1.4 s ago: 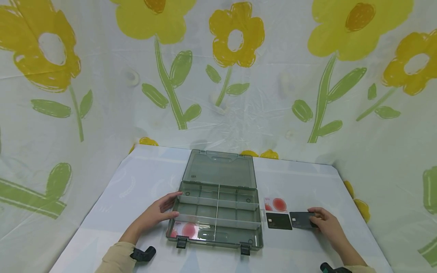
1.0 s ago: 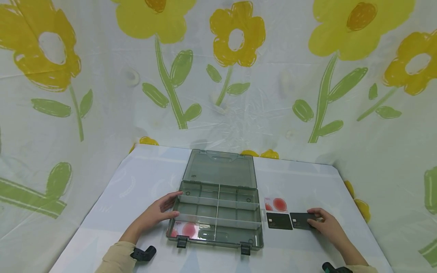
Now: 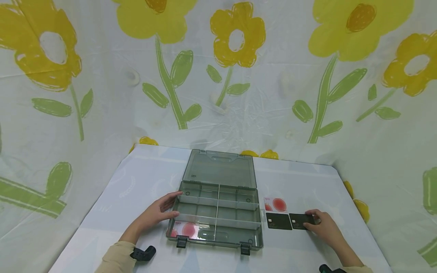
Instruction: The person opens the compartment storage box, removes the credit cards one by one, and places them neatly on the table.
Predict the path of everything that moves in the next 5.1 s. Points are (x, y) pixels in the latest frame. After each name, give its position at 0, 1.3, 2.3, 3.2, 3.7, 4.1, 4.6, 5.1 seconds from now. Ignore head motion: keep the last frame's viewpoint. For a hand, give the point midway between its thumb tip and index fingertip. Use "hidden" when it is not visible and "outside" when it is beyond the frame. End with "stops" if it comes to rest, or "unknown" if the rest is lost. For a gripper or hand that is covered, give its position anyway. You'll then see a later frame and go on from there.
right hand: (305, 220) (306, 219) (294, 213) (276, 215) (268, 216) (259, 217) (248, 217) (237, 218)

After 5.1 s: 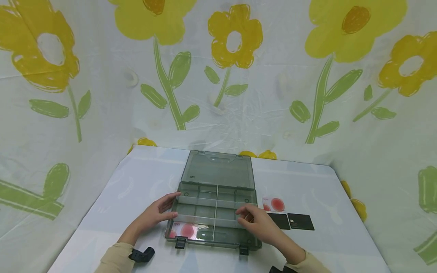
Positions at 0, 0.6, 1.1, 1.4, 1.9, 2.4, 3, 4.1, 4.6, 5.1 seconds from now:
right hand: (235, 218) (223, 219) (215, 218) (207, 220) (196, 224) (190, 228) (188, 229) stops

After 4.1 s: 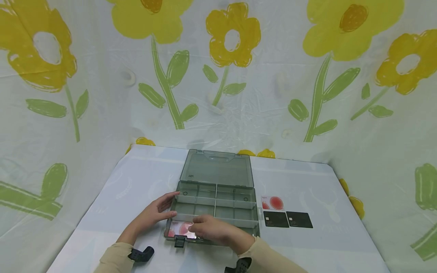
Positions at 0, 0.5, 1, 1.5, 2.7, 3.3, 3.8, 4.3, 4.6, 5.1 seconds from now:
right hand: (187, 227) (188, 226) (186, 226) (187, 225) (186, 221) (184, 216) (181, 218) stops

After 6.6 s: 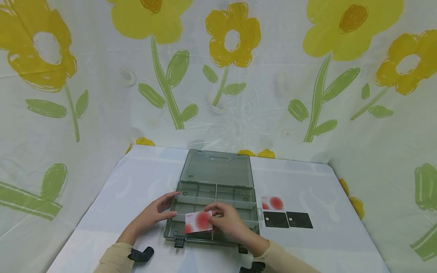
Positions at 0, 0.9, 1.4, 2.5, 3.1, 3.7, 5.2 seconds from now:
red and white credit card: (199, 221) (222, 218) (240, 214) (275, 208) (292, 207) (297, 205) (296, 205)
right hand: (204, 217) (227, 213) (245, 209) (282, 203) (299, 201) (305, 200) (303, 202)

